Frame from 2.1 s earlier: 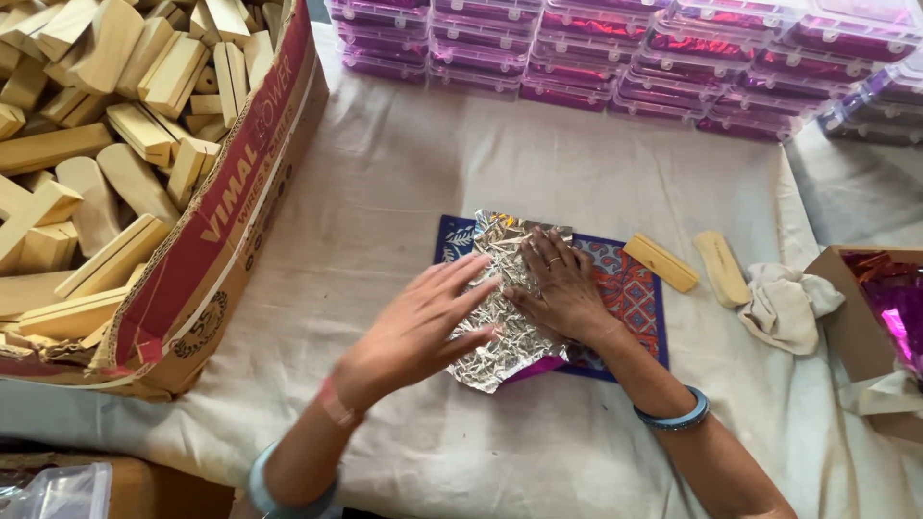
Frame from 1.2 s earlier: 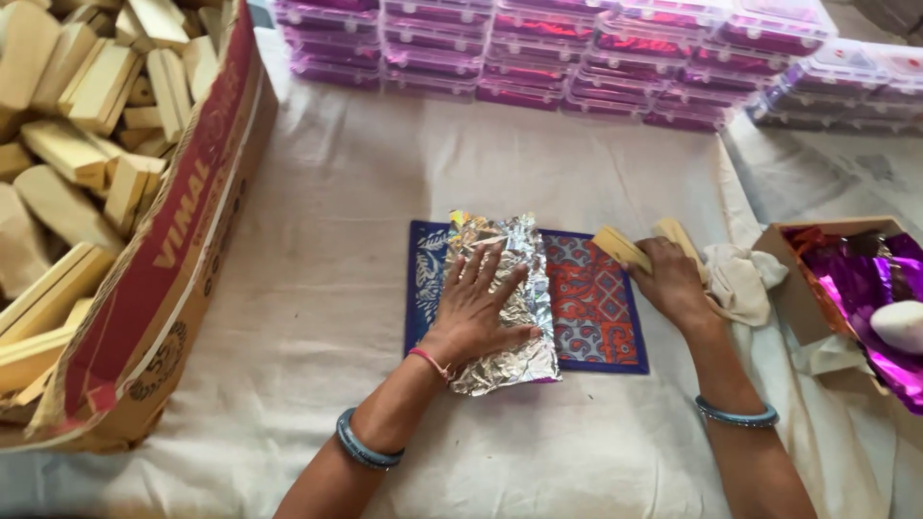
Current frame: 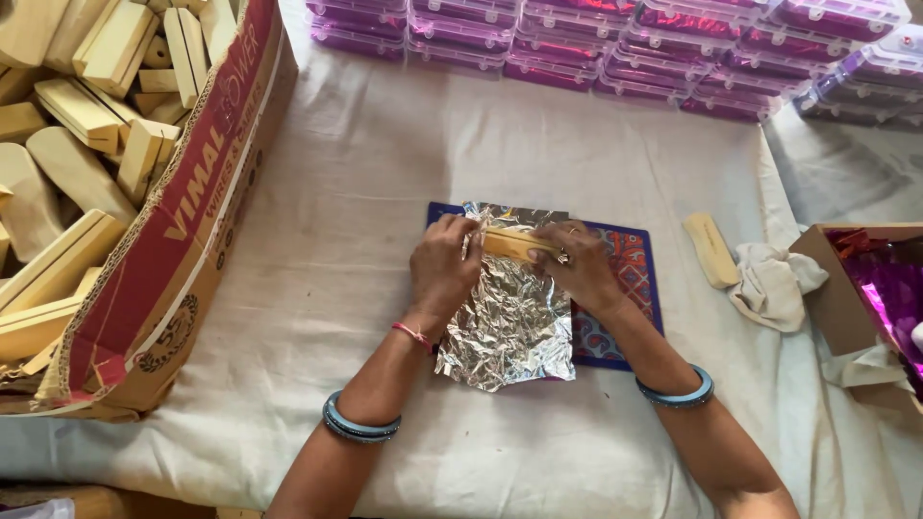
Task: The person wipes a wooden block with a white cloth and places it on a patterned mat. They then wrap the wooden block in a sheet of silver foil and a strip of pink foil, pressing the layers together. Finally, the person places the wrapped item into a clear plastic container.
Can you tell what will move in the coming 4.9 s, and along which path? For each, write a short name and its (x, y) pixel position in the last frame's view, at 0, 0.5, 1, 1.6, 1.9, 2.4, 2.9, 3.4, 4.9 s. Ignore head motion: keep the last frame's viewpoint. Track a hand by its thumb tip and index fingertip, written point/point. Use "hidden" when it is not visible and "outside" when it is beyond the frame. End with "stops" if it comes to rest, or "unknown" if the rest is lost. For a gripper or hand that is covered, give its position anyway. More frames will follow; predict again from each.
wooden block: (516, 247) (521, 255) (526, 258) (524, 263) (526, 264) (518, 271) hidden hidden hidden
left hand: (482, 237)/(478, 227) (500, 265)/(496, 228) (501, 254)/(491, 214) (483, 253)/(494, 211) (494, 245)/(498, 232) (487, 252)/(491, 243) (477, 258)/(490, 258) (467, 262)/(474, 263) (500, 264)/(500, 237)
right hand: (531, 253)/(535, 233) (545, 233)/(559, 210) (553, 237)/(571, 204) (567, 257)/(563, 247) (562, 262)/(560, 255) (560, 273)/(556, 260) (559, 277)/(556, 267) (546, 269)/(564, 253) (542, 276)/(552, 241)

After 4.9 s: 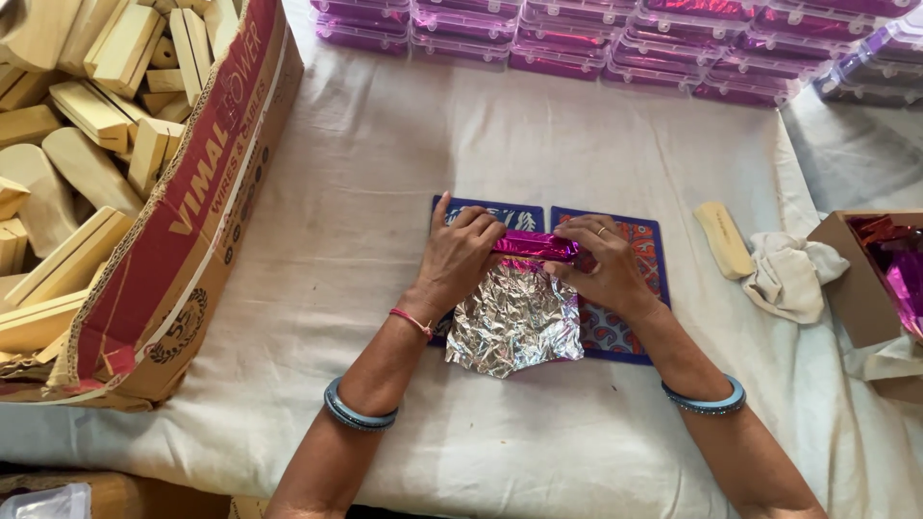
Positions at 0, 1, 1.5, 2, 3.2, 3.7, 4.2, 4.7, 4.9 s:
pink and silver foil sheet: (516, 298) (516, 292) (513, 286) (512, 284) (516, 282) (523, 257) stops
left hand: (504, 256)/(503, 229) (501, 260)/(503, 219) (497, 259)/(501, 226) (495, 256)/(499, 225) (493, 249)/(500, 235) (558, 331)/(555, 287) (561, 333)/(558, 282) (563, 336)/(568, 289) (574, 350)/(581, 301)
right hand: (546, 268)/(556, 232) (546, 264)/(554, 240) (545, 267)/(554, 245) (548, 265)/(549, 233) (548, 264)/(551, 246) (563, 248)/(569, 232) (559, 244)/(566, 216) (553, 249)/(557, 221) (555, 248)/(556, 218)

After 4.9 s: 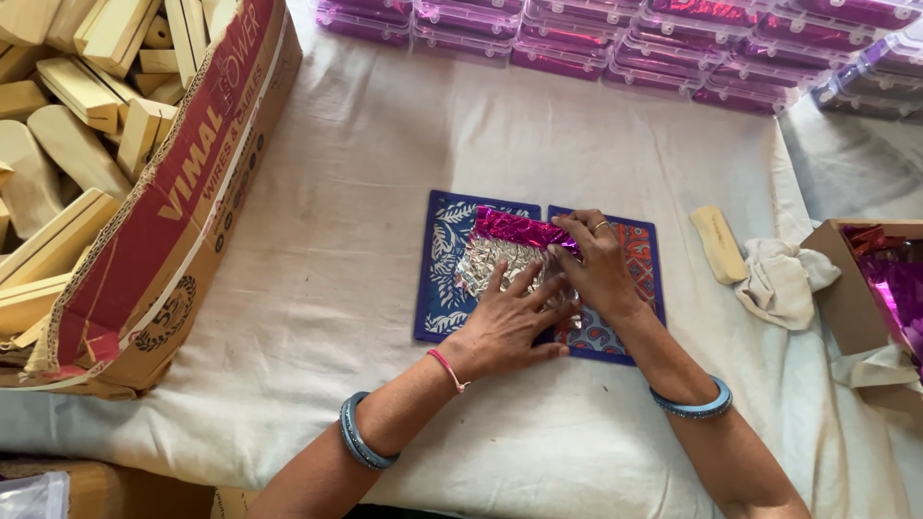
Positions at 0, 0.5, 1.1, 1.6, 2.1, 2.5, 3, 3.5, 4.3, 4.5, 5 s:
left hand: (569, 350)/(578, 302) (571, 354)/(581, 301) (575, 356)/(579, 300) (574, 359)/(577, 300) (572, 360)/(577, 299) (571, 358)/(576, 297) (571, 360)/(576, 297) (573, 359)/(578, 301) (549, 280)/(526, 283) (495, 222)/(494, 214) (496, 240)/(495, 202)
right hand: (553, 248)/(555, 219) (556, 250)/(555, 225) (555, 247)/(558, 236) (545, 260)/(547, 233) (548, 252)/(546, 228) (548, 248)/(552, 229) (550, 253)/(550, 239) (546, 252)/(542, 234) (548, 250)/(543, 239) (539, 260)/(537, 253) (532, 272)/(542, 245)

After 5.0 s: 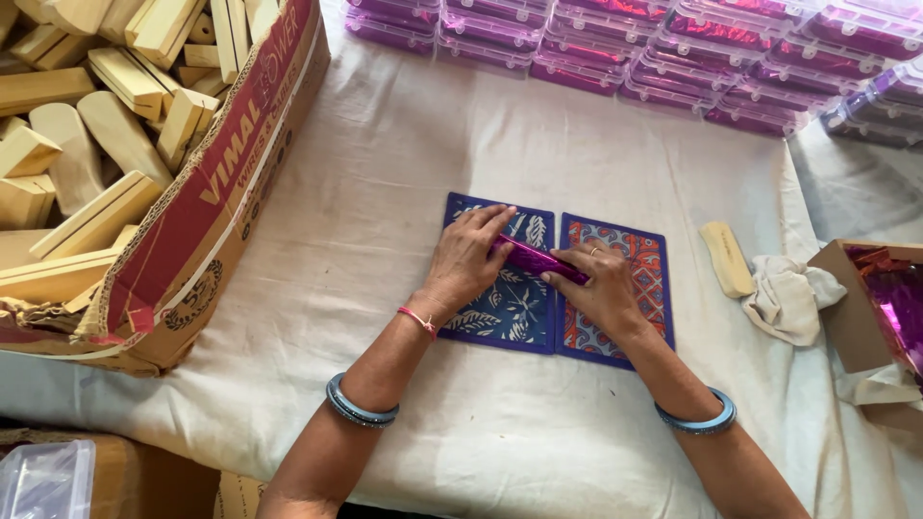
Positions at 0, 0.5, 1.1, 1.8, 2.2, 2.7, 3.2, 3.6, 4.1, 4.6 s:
pink and silver foil sheet: (534, 261) (535, 264) (541, 264) (543, 256) (546, 171) (551, 155) stops
rounded wooden block: (727, 259) (727, 259) (727, 259) (727, 259) (727, 259) (727, 259) (736, 267) (654, 254) (577, 262) (580, 257)
left hand: (510, 244)/(510, 207) (499, 256)/(505, 230) (536, 287)/(551, 236) (529, 275)/(538, 220) (505, 241)/(494, 199) (506, 255)/(495, 217) (507, 260)/(499, 221) (504, 263)/(494, 222) (463, 449)/(470, 396) (9, 478)/outside
right hand: (543, 277)/(554, 251) (548, 284)/(555, 258) (554, 278)/(562, 251) (558, 274)/(559, 247) (567, 187)/(569, 169) (589, 168)/(606, 134) (726, 270)/(747, 248) (650, 268)/(666, 234) (578, 276)/(572, 241) (580, 280)/(578, 243)

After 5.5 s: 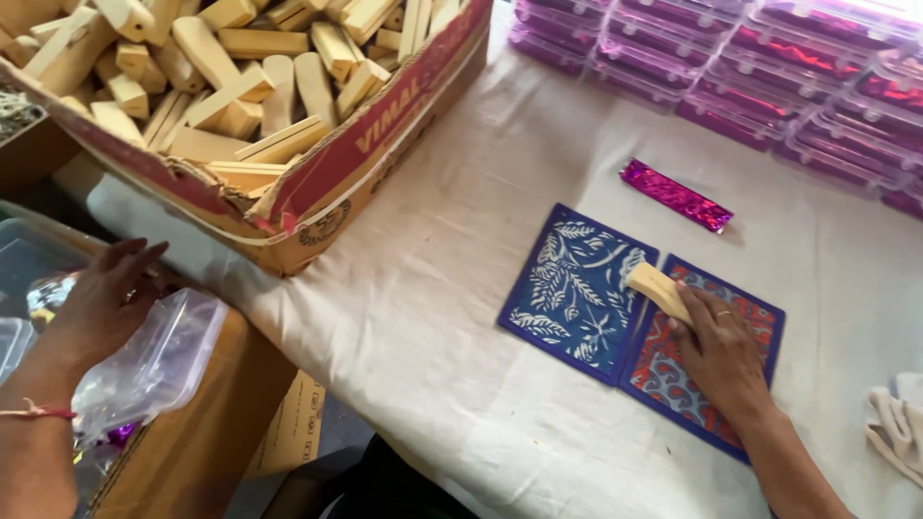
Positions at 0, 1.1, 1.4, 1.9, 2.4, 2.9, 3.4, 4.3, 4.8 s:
rounded wooden block: (665, 293) (669, 295) (761, 297) (801, 296) stops
pink and silver foil sheet: (55, 297) (287, 221) (645, 250) (660, 285) (684, 303) (694, 298) (688, 318) (656, 309) (657, 317)
left hand: (160, 288)/(169, 252) (266, 269)/(262, 251) (616, 240)/(617, 244) (646, 264)/(658, 265) (658, 252)/(675, 263) (644, 273)/(642, 245) (697, 329)/(686, 271) (659, 267)/(685, 274) (640, 264)/(646, 269)
right hand: (671, 323)/(681, 285) (678, 321)/(688, 286) (752, 320)/(776, 294) (676, 317)/(706, 285) (732, 299)/(726, 297) (753, 291)/(742, 286) (746, 299)/(738, 293) (708, 320)/(700, 298) (729, 310)/(727, 294)

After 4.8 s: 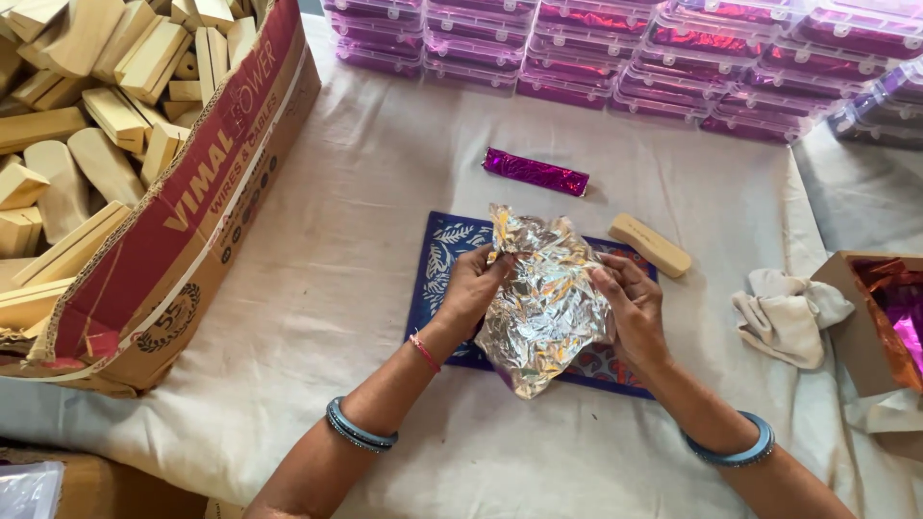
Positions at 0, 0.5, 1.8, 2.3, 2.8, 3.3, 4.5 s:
pink and silver foil sheet: (542, 300) (553, 313) (557, 315) (566, 311) (555, 309) stops
left hand: (512, 255)/(520, 257) (520, 258)/(525, 261) (511, 265)/(509, 251) (557, 293)/(562, 269) (586, 328)/(577, 267) (571, 332)/(551, 247) (584, 320)/(572, 256)
right hand: (597, 274)/(593, 259) (605, 282)/(607, 266) (603, 270)/(600, 273) (600, 267)/(605, 277) (594, 269)/(599, 255) (556, 305)/(567, 253) (624, 258)/(636, 232)

